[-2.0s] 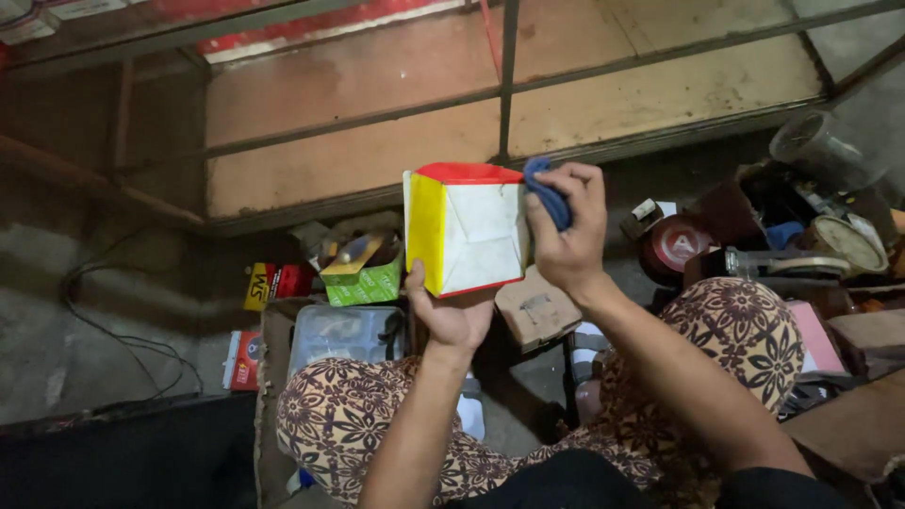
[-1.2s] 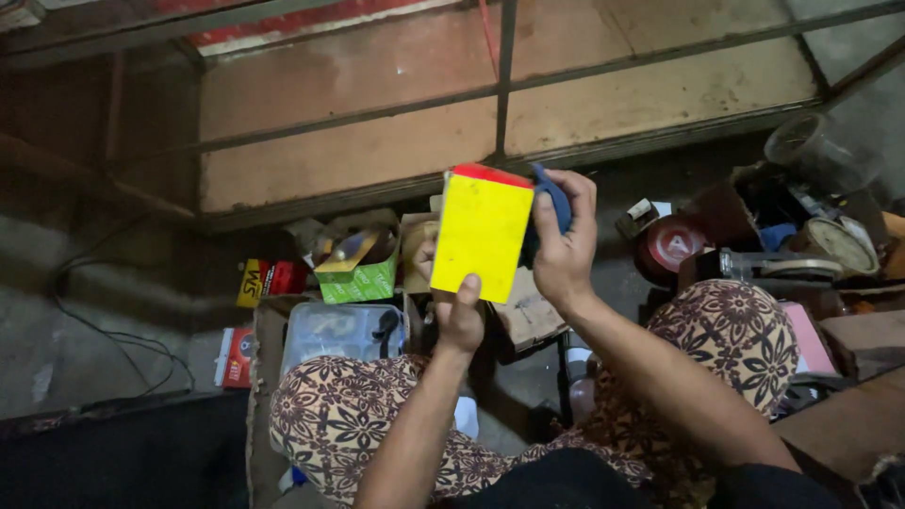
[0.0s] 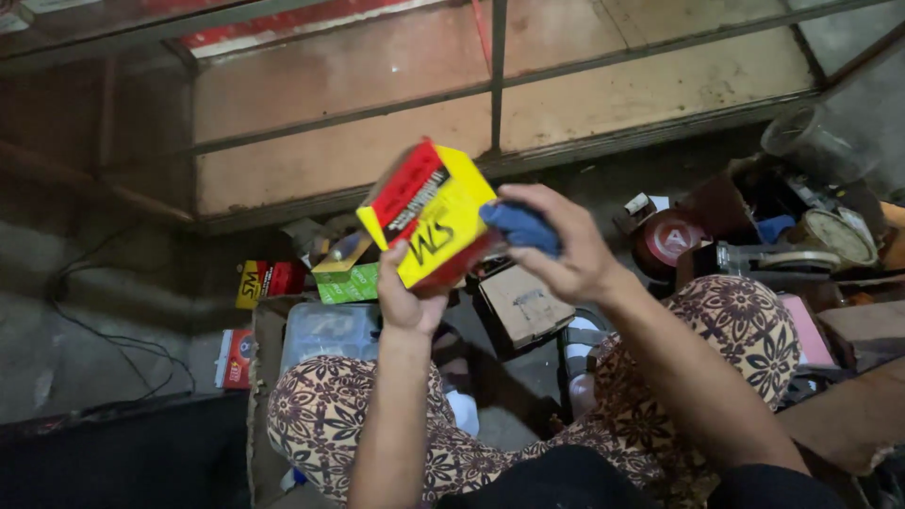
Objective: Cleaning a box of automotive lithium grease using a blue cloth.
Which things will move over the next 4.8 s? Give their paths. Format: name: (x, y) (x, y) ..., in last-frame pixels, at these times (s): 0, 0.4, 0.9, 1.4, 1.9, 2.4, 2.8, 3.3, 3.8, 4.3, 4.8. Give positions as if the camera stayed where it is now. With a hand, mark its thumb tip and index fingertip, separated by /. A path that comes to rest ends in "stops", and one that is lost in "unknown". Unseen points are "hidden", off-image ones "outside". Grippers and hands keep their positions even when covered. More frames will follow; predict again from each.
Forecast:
red and yellow SM grease box: (431, 216) (446, 215) (454, 220) (473, 228) (480, 233) (475, 251) (488, 231) (463, 265) (456, 270) (461, 294) (479, 230)
blue cloth: (519, 226) (507, 190) (531, 178) (509, 170) (537, 168) (554, 228) (561, 233) (517, 207) (514, 211) (525, 287) (543, 233)
left hand: (401, 244)/(421, 211) (433, 246)/(442, 213) (457, 258)/(447, 219) (488, 269)/(418, 238) (485, 272)/(420, 232) (437, 284)/(418, 198) (431, 238)/(419, 211) (445, 273)/(457, 238) (436, 292)/(452, 259) (424, 340)/(444, 241) (416, 253)/(414, 215)
right hand: (515, 253)/(508, 192) (502, 214)/(509, 174) (529, 176)/(532, 148) (506, 189)/(506, 157) (526, 172)/(530, 153) (533, 185)/(489, 196) (562, 192)/(486, 188) (506, 198)/(505, 177) (502, 193)/(503, 173) (502, 224)/(467, 249) (532, 191)/(509, 176)

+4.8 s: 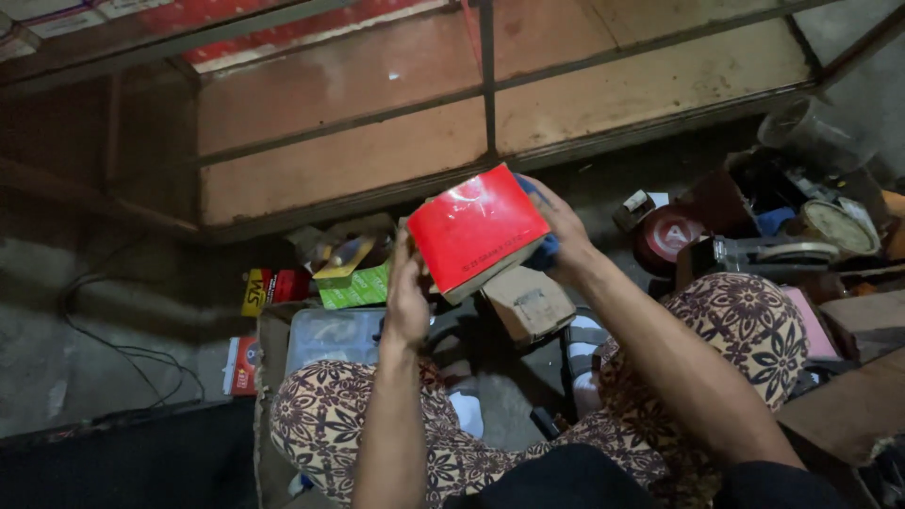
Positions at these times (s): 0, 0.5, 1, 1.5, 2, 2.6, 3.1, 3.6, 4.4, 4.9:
red and yellow SM grease box: (478, 232) (449, 236) (439, 231) (438, 231) (434, 231) (437, 228) (440, 221) (434, 226) (446, 225) (445, 227)
blue cloth: (542, 233) (540, 192) (484, 236) (485, 232) (483, 229) (479, 244) (491, 219) (472, 244) (489, 202) (485, 223)
left hand: (415, 256)/(413, 219) (400, 249)/(429, 221) (406, 257)/(410, 223) (409, 258)/(410, 229) (410, 258)/(403, 229) (415, 259)/(405, 232) (423, 255)/(413, 226) (403, 256)/(411, 222) (411, 251)/(436, 219) (412, 250)/(426, 213)
right hand: (529, 192)/(507, 177) (517, 187)/(537, 154) (472, 253)/(477, 235) (470, 248)/(475, 229) (473, 246)/(475, 227) (468, 256)/(468, 236) (486, 222)/(486, 204) (467, 267)/(460, 247) (484, 228)/(482, 205) (478, 240)/(477, 218)

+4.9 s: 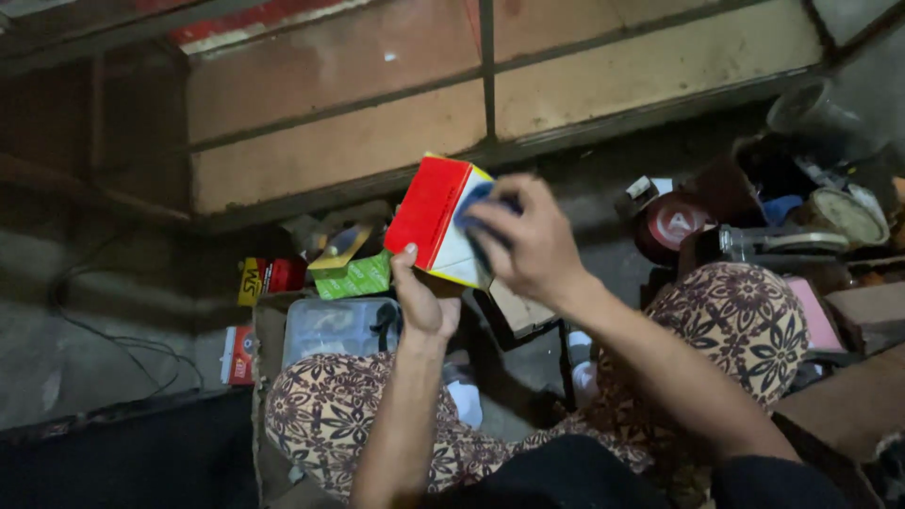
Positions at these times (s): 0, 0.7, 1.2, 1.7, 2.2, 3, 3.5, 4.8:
red and yellow SM grease box: (443, 221) (462, 224) (451, 222) (449, 221) (442, 218) (447, 218) (471, 230) (457, 215)
blue cloth: (484, 216) (555, 192) (477, 219) (515, 178) (475, 236) (476, 238) (513, 175) (471, 242)
left hand: (409, 244)/(424, 205) (405, 237)/(449, 202) (403, 236)/(446, 202) (395, 241)/(434, 198) (386, 248)/(418, 209) (393, 251)/(425, 212) (443, 256)/(464, 218) (406, 252)/(445, 217)
right hand: (476, 234)/(476, 211) (579, 146)/(552, 132) (469, 255)/(465, 197) (501, 193)/(503, 159) (464, 261)/(456, 245) (460, 274)/(452, 259) (503, 197)/(502, 176) (453, 288)/(450, 275)

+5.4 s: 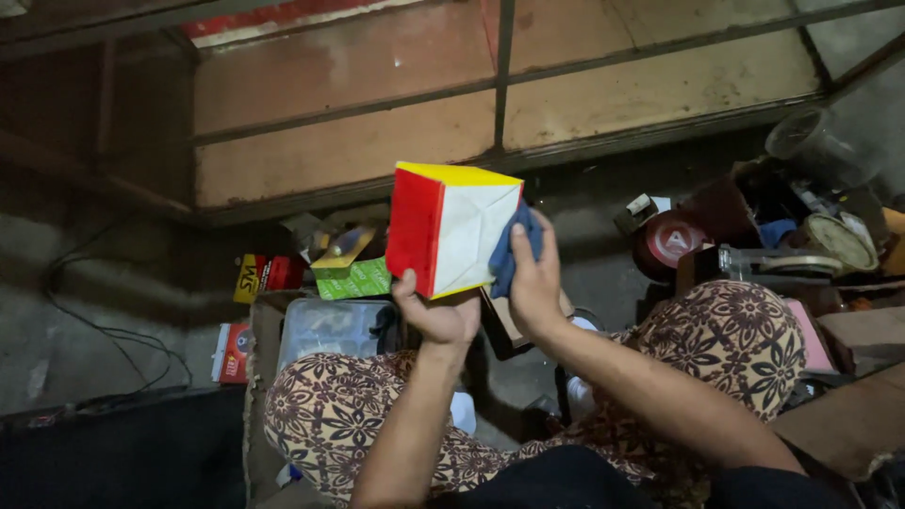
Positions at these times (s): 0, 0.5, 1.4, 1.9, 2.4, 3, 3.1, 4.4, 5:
red and yellow SM grease box: (455, 230) (476, 251) (492, 282) (487, 248) (475, 244) (471, 229) stops
blue cloth: (515, 246) (555, 232) (578, 224) (587, 202) (525, 198) (506, 224) (533, 195) (503, 247) (526, 219)
left hand: (404, 271)/(424, 219) (389, 278)/(433, 224) (396, 269)/(434, 223) (414, 258)/(437, 214) (422, 254)/(435, 215) (417, 253)/(423, 216) (420, 253)/(425, 215) (419, 254)/(417, 218) (425, 259)/(422, 220)
right hand: (521, 228)/(522, 210) (524, 295)/(545, 164) (585, 252)/(577, 201) (580, 201)/(619, 152) (502, 235)/(500, 201) (492, 250)/(494, 231) (508, 227)/(512, 208) (493, 257)/(490, 240) (498, 242)/(496, 224)

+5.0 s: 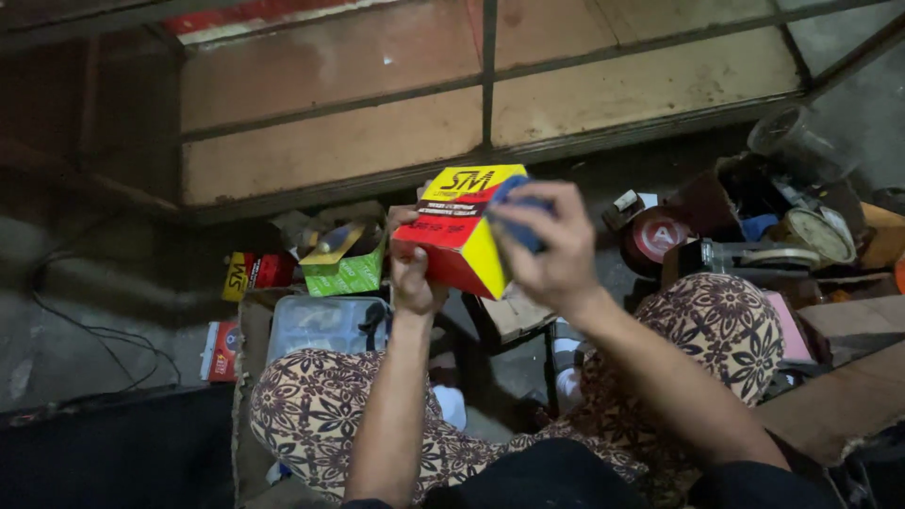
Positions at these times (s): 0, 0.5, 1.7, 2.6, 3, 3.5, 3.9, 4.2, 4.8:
red and yellow SM grease box: (461, 228) (465, 227) (467, 269) (482, 246) (462, 247) (467, 257) (465, 270) (449, 232) (442, 247)
blue cloth: (519, 213) (540, 201) (520, 229) (542, 216) (562, 197) (540, 211) (547, 251) (522, 238) (530, 233)
left hand: (418, 255)/(414, 216) (424, 254)/(417, 218) (399, 255)/(421, 220) (447, 273)/(439, 208) (405, 269)/(429, 216) (412, 283)/(433, 223) (402, 262)/(423, 211) (383, 224)/(431, 203) (365, 237)/(417, 205)
right hand: (492, 237)/(490, 219) (518, 202)/(535, 181) (511, 198)/(488, 187) (515, 248)/(509, 198) (559, 168)/(569, 139) (527, 188)/(519, 177) (542, 244)/(493, 197) (498, 284)/(502, 243) (514, 276)/(509, 232)

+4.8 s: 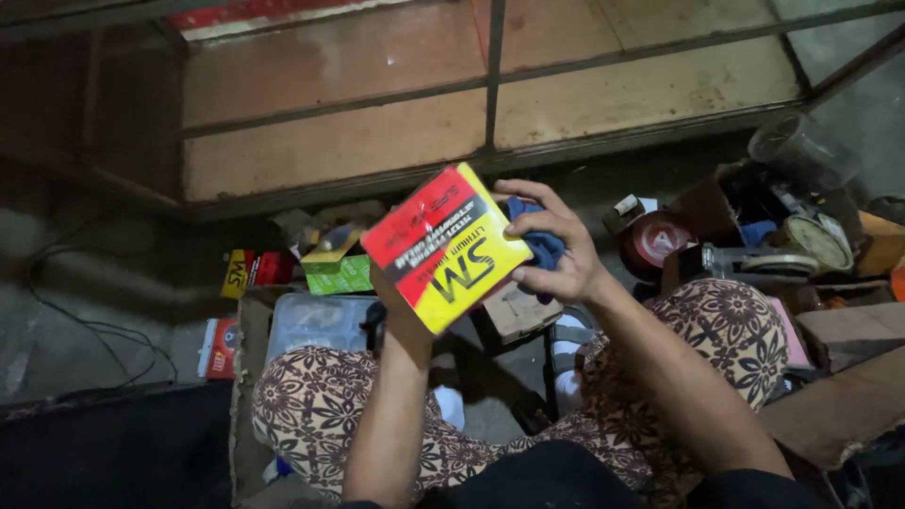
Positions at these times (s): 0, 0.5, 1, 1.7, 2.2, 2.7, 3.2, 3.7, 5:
red and yellow SM grease box: (445, 247) (476, 250) (473, 235) (497, 250) (476, 226) (490, 247) (463, 239) (487, 225) (479, 267)
blue cloth: (534, 236) (564, 216) (501, 211) (525, 193) (474, 244) (548, 200) (535, 216) (554, 195) (526, 218)
left hand: (369, 236)/(421, 206) (426, 248)/(461, 222) (452, 279)/(475, 224) (463, 287)/(496, 235) (433, 267)/(459, 213) (432, 280)/(468, 226) (397, 279)/(417, 218) (423, 255)/(442, 203) (466, 270)/(480, 243)
right hand: (517, 278)/(514, 234) (555, 245)/(540, 202) (495, 229)/(501, 202) (523, 188)/(522, 151) (473, 276)/(463, 234) (543, 181)/(545, 154) (522, 202)/(522, 177) (523, 213)/(537, 161) (526, 237)/(512, 197)

